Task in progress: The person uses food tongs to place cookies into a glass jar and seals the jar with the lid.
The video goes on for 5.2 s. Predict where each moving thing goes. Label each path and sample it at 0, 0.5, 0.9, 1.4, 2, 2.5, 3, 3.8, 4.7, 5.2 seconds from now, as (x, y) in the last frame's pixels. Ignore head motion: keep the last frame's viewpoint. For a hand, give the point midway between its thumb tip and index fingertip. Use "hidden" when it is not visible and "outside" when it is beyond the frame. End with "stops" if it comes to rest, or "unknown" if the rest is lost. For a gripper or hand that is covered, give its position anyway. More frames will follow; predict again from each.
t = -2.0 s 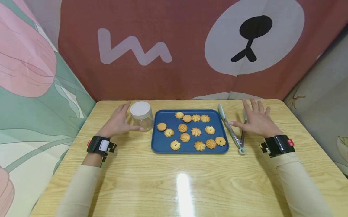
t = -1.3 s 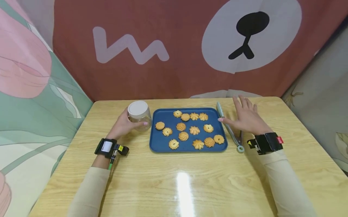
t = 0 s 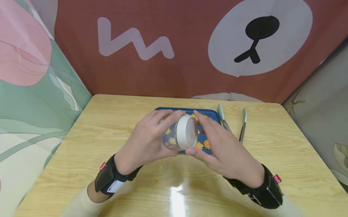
clear glass jar: (174, 133) (181, 143) (179, 146) (175, 133) (176, 134) (175, 135) (174, 133) (146, 107) (140, 114) (140, 115)
white jar lid: (187, 132) (195, 141) (192, 143) (188, 132) (185, 133) (186, 134) (185, 135) (193, 152) (183, 172) (184, 172)
left hand: (183, 133) (194, 142) (192, 145) (185, 134) (182, 136) (182, 136) (177, 134) (153, 106) (144, 111) (143, 112)
right hand: (193, 131) (194, 139) (191, 139) (189, 128) (183, 136) (190, 126) (186, 137) (193, 153) (184, 174) (186, 174)

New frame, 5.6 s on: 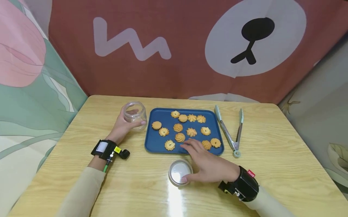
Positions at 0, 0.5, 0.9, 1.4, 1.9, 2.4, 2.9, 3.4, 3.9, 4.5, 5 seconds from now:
metal tongs with light blue tips: (232, 131) (232, 131) (232, 131) (231, 130) (235, 124) (236, 112) (225, 109) (204, 117) (202, 120) stops
right hand: (184, 162) (213, 125) (234, 123) (231, 134) (236, 129) (234, 116) (222, 109) (202, 118) (200, 122) stops

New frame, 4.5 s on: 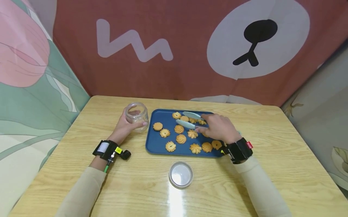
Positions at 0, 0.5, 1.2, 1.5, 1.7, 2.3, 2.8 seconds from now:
metal tongs with light blue tips: (202, 122) (202, 123) (202, 122) (200, 119) (196, 118) (183, 113) (173, 111)
small round cookie: (184, 119) (185, 118) (185, 117) (183, 114) (179, 112) (166, 107) (156, 105)
right hand: (199, 124) (199, 124) (200, 122) (198, 120) (194, 118) (181, 114) (171, 112)

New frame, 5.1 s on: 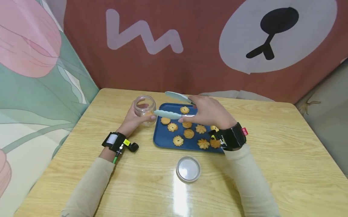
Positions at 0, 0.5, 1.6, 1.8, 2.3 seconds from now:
metal tongs with light blue tips: (186, 109) (188, 118) (184, 119) stops
right hand: (184, 110) (185, 118) (180, 121) stops

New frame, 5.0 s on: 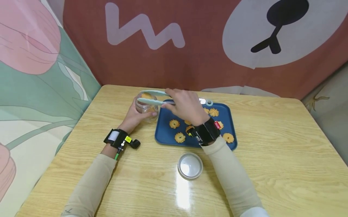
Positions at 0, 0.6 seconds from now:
metal tongs with light blue tips: (167, 99) (179, 97)
right hand: (164, 100) (176, 97)

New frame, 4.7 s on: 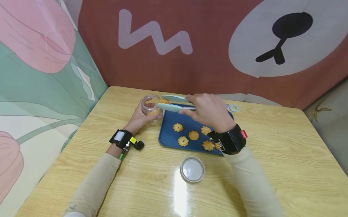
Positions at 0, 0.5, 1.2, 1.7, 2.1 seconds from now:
metal tongs with light blue tips: (189, 104) (178, 101) (173, 103) (176, 104) (184, 108)
swirl cookie: (164, 102) (154, 98) (154, 100) hidden hidden
right hand: (184, 107) (174, 103) (171, 105) (175, 105) (181, 109)

